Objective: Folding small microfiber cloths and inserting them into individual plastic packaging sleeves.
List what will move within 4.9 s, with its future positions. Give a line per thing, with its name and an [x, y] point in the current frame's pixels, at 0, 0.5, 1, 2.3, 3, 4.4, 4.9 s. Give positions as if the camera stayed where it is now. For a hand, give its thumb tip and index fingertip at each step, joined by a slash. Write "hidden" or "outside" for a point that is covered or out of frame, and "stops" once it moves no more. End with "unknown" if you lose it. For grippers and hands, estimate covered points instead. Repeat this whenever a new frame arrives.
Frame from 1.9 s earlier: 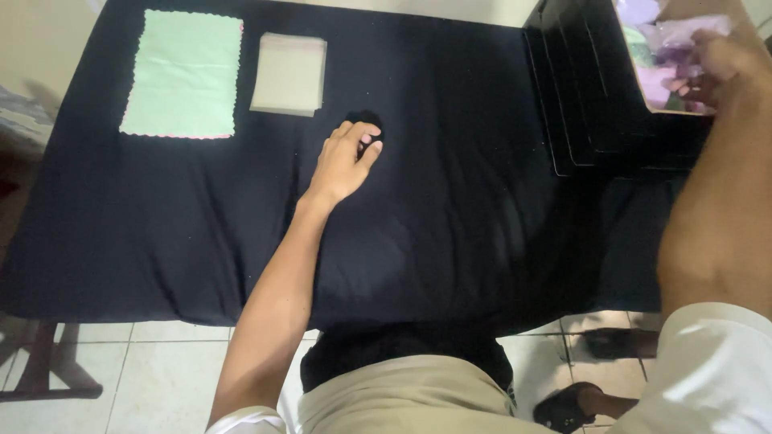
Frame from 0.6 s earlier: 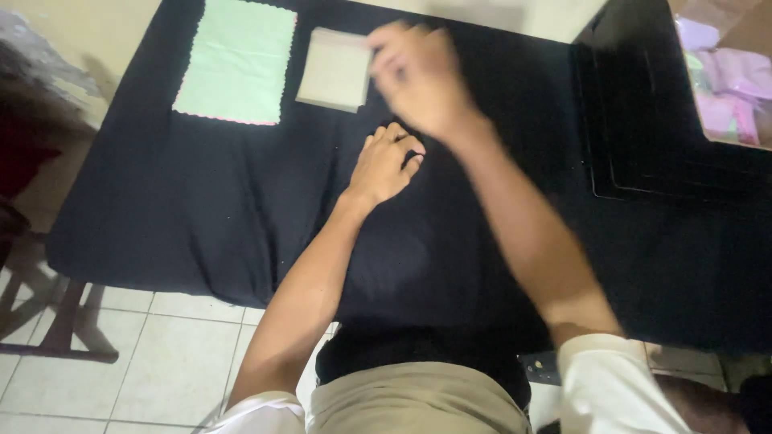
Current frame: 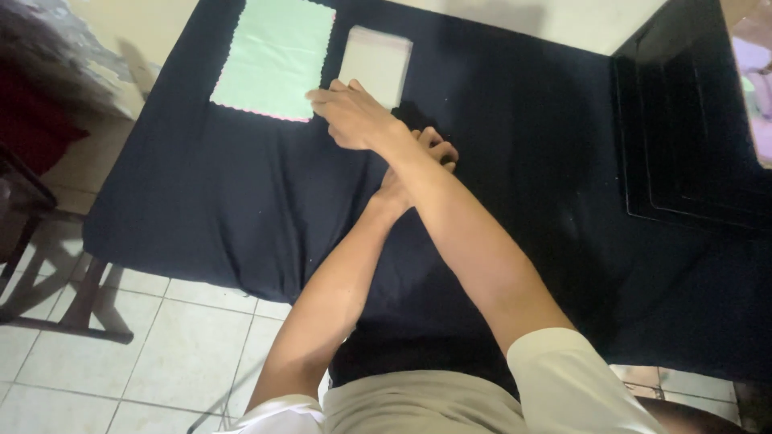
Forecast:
green and pink microfiber cloth: [274, 58] [269, 48] [353, 93] [468, 224] [466, 171] [469, 162] [468, 163]
left hand: [434, 152]/[441, 147] [420, 136]/[431, 127] [379, 96]/[371, 81] [382, 191]/[391, 181] [400, 123]/[411, 119] [435, 138]/[438, 121] [316, 115]/[308, 117]
right hand: [337, 116]/[333, 127] [323, 71]/[295, 46] [400, 43]/[404, 33] [586, 226]/[580, 221] [555, 151]/[555, 146] [517, 163]/[520, 137] [519, 164]/[522, 138]

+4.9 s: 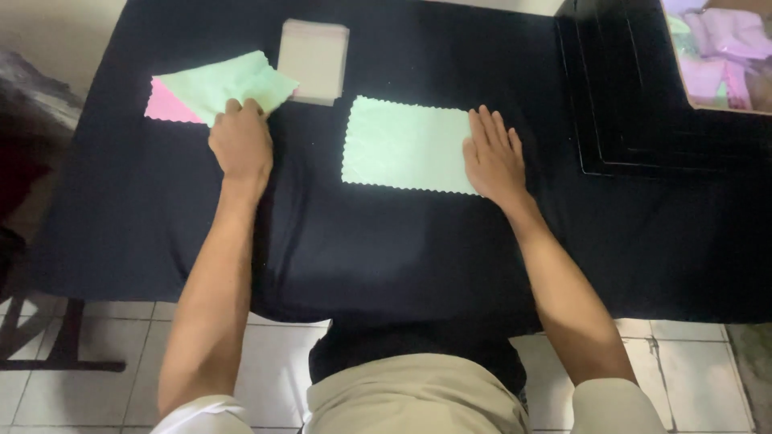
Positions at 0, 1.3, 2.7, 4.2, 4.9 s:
green and pink microfiber cloth: [229, 87] [206, 73] stops
left hand: [263, 119]/[254, 122] [243, 101]/[223, 81] [424, 123]/[419, 103] [400, 140]/[393, 106] [379, 114]/[381, 98]
right hand: [470, 141]/[472, 115] [468, 144]/[472, 117] [457, 142]/[466, 115] [396, 136]/[407, 112] [475, 135]/[474, 116]

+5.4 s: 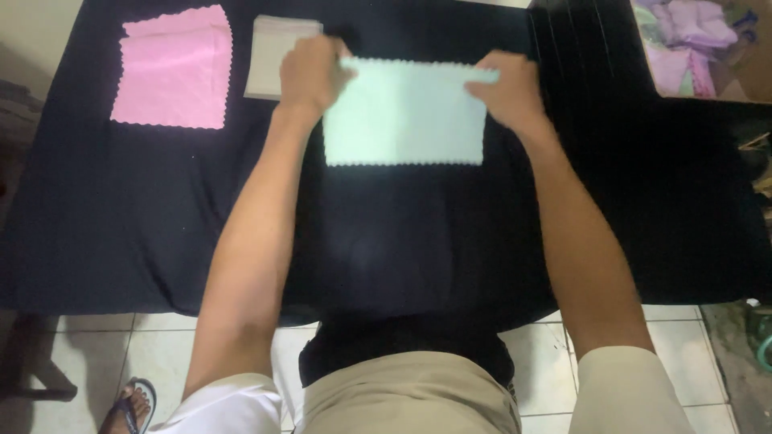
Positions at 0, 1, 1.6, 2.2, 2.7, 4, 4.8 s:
green and pink microfiber cloth: [407, 112] [408, 147] stops
left hand: [352, 74]/[348, 58] [380, 137]/[388, 117] [389, 149]/[383, 116] [397, 140]/[382, 111] [461, 128]/[458, 113] [384, 135]/[366, 107] [385, 136]/[366, 107]
right hand: [468, 84]/[474, 74] [450, 149]/[439, 126] [381, 135]/[383, 114] [448, 142]/[453, 113] [451, 140]/[457, 114] [395, 145]/[395, 116] [462, 159]/[470, 142]

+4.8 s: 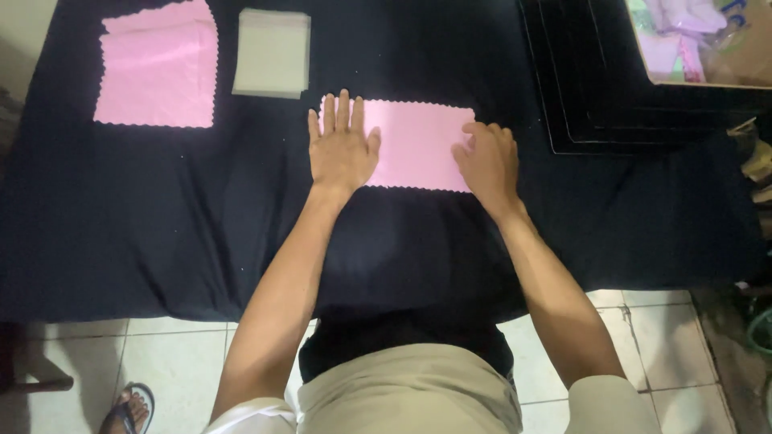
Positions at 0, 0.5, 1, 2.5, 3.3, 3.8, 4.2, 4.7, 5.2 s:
green and pink microfiber cloth: [399, 145] [396, 142] [377, 141] stops
left hand: [378, 130]/[358, 101] [407, 97]/[414, 92] [416, 103]/[405, 104] [423, 181]/[417, 144] [432, 195]/[425, 161] [419, 106]/[413, 124] [415, 130]/[418, 114] [338, 95]/[334, 84] [349, 87]/[354, 80]
right hand: [456, 152]/[464, 134] [449, 131]/[449, 100] [407, 135]/[395, 102] [425, 147]/[416, 137] [408, 115]/[391, 92] [395, 180]/[380, 148] [399, 229]/[384, 185] [361, 182]/[349, 161] [322, 161]/[327, 158]

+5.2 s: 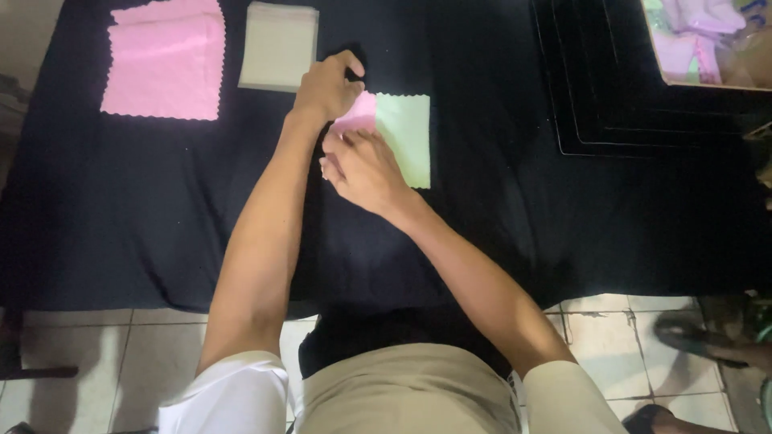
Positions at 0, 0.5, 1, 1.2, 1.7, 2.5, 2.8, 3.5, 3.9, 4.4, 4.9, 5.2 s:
green and pink microfiber cloth: [379, 140] [401, 140] [407, 141] [407, 143] [405, 140] [407, 140] [407, 142] [407, 147] [408, 143] [409, 143] [409, 137] [410, 157]
left hand: [356, 83]/[361, 76] [399, 91]/[409, 92] [416, 113]/[423, 93] [419, 117]/[425, 87] [441, 192]/[419, 159] [438, 195]/[432, 175] [424, 81]/[418, 104] [433, 108]/[425, 115] [409, 99]/[419, 96] [409, 115]/[397, 89] [400, 140]/[394, 120] [400, 146]/[402, 135]
right hand: [327, 158]/[333, 155] [404, 158]/[394, 154] [422, 177]/[419, 161] [423, 176]/[420, 165] [405, 141]/[383, 121] [405, 120]/[385, 96] [388, 164]/[375, 144] [391, 238]/[373, 189] [419, 209]/[395, 192] [433, 114]/[440, 103] [423, 126]/[422, 110] [427, 149]/[423, 138]

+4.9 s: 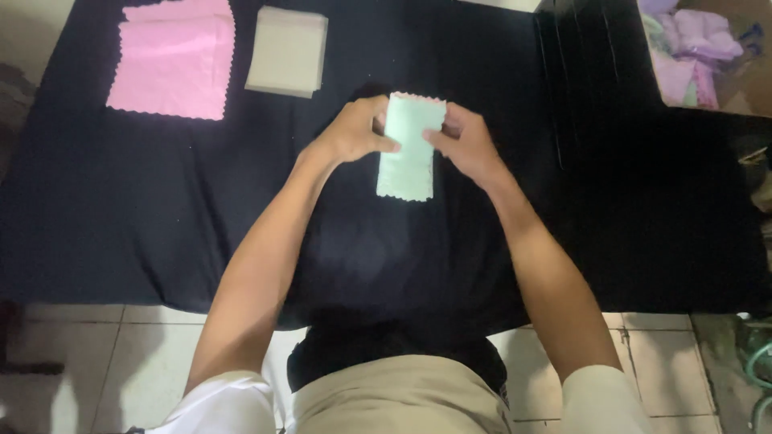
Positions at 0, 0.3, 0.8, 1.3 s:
green and pink microfiber cloth: [410, 146] [410, 166] [404, 174] [404, 174]
left hand: [401, 148]/[395, 128] [401, 154]/[404, 144] [376, 150]/[393, 161] [385, 188]/[389, 145]
right hand: [425, 136]/[424, 120] [427, 159]/[424, 148] [441, 163]/[419, 163] [394, 196]/[396, 154]

